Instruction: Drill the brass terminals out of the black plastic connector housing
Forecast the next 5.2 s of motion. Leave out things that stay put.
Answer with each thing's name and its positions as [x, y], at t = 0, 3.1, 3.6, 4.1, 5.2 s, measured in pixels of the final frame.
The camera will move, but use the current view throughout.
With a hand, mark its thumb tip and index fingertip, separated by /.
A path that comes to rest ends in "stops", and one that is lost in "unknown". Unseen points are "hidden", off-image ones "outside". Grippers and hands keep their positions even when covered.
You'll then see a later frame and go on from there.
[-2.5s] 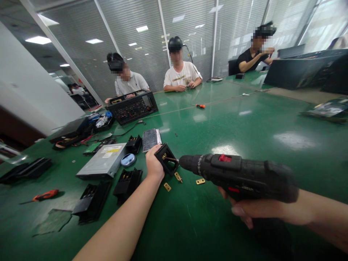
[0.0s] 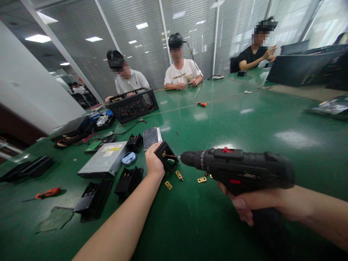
black cordless drill: [241, 170] [246, 180] [246, 180] [245, 178] [246, 176]
right hand: [236, 210]/[223, 194] [232, 214]/[231, 207] [231, 216]/[230, 210] [232, 214]/[225, 201] [234, 214]/[224, 201]

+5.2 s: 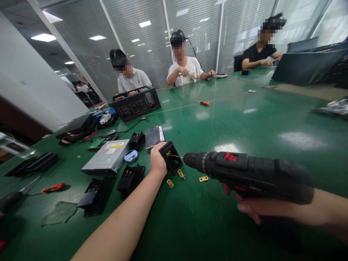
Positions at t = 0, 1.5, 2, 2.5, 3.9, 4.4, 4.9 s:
right hand: [236, 214]/[226, 200] [238, 210]/[224, 198] [237, 207]/[227, 195] [236, 206]/[222, 190] [233, 212]/[228, 196] [234, 212]/[231, 201] unknown

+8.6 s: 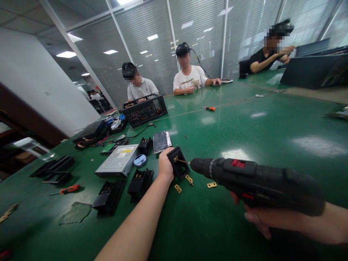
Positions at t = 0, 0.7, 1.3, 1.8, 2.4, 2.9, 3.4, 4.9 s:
right hand: [241, 217]/[234, 205] [242, 221]/[219, 175] [242, 221]/[220, 179] [243, 217]/[237, 210] [244, 217]/[236, 208] [245, 218]/[237, 207] [242, 216]/[236, 207] [243, 217]/[234, 209]

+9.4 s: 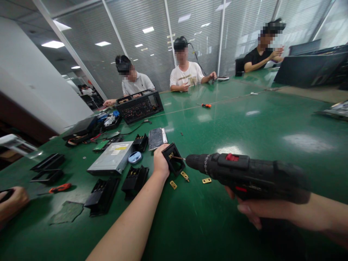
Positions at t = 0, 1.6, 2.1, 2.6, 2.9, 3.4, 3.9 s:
right hand: [237, 213]/[228, 201] [234, 211]/[230, 200] [235, 214]/[213, 173] [233, 211]/[230, 203] stops

